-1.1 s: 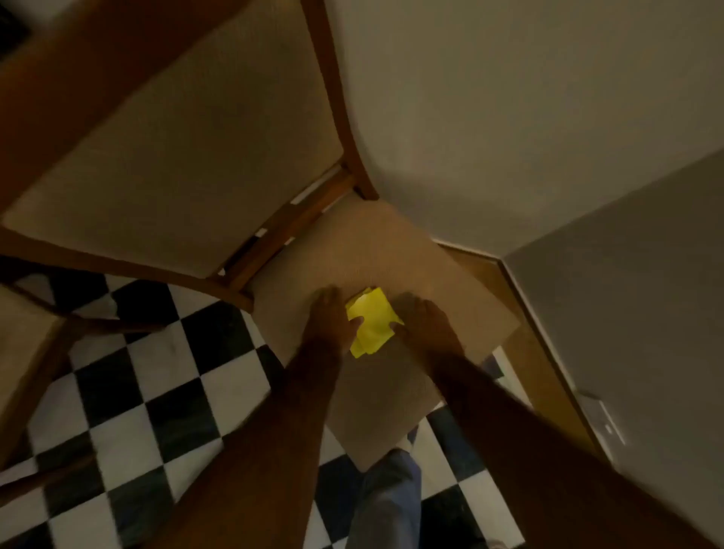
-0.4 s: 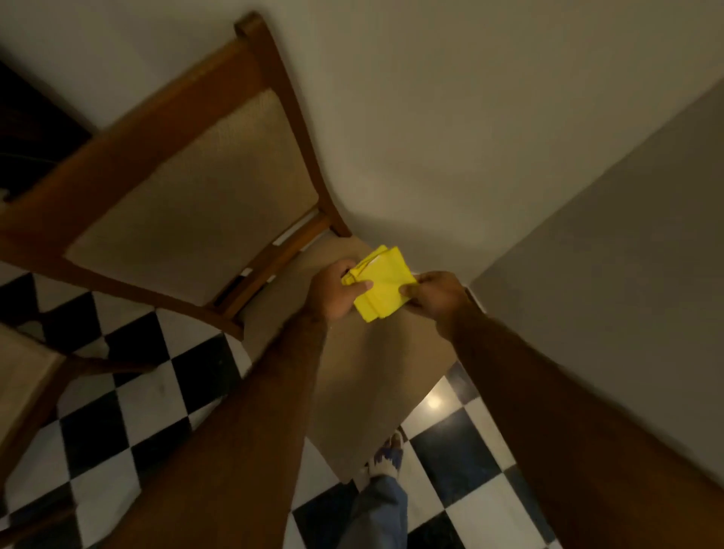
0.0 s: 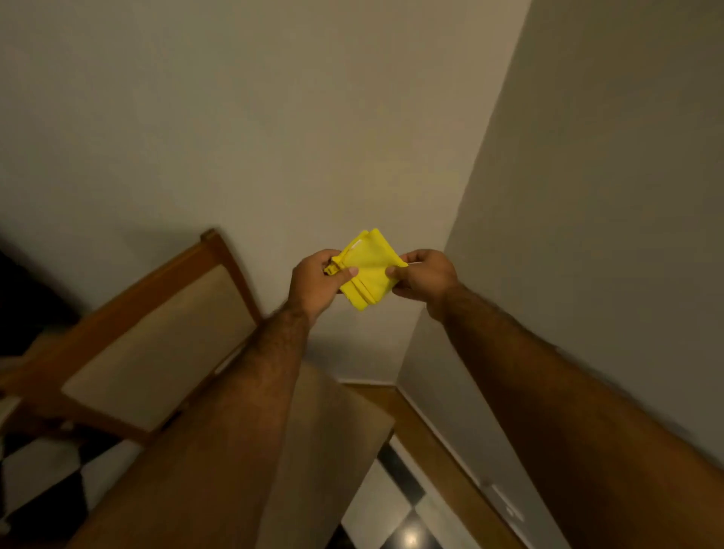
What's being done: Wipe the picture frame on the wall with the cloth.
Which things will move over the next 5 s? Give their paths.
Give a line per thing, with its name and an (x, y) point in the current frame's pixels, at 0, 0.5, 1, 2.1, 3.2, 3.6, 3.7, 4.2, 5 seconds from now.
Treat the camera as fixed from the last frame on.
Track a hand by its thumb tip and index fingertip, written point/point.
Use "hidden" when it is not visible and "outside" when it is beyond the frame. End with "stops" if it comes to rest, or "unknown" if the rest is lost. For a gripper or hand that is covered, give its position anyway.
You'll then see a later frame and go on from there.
folded yellow cloth: (369, 268) outside hidden hidden hidden hidden hidden hidden hidden
left hand: (361, 266)/(351, 258) outside unknown
right hand: (392, 270)/(402, 262) outside unknown

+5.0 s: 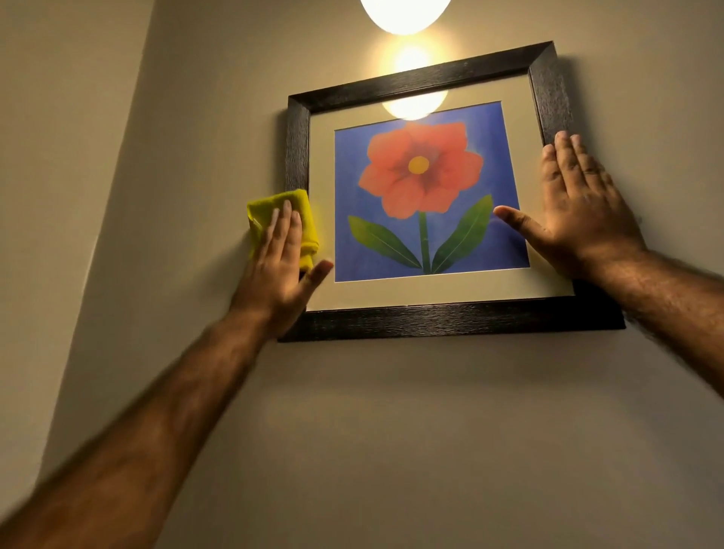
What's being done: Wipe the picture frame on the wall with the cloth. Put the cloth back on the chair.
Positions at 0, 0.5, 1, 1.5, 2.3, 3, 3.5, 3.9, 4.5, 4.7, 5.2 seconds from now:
folded yellow cloth: (283, 229) (284, 160) (279, 260) (282, 191) (279, 196) (272, 210) (59, 392) outside hidden hidden hidden
left hand: (328, 268)/(294, 218) (329, 178)/(291, 145) (325, 303)/(292, 247) (323, 208)/(295, 179) (286, 187)/(257, 189) (274, 194)/(256, 195) (22, 391)/(40, 379) outside unknown
right hand: (502, 206)/(559, 143) (503, 205)/(558, 143) (502, 205)/(558, 143) (503, 204)/(558, 143) (503, 204)/(556, 143) (360, 208)/(378, 192) (61, 401)/(88, 397) outside unknown

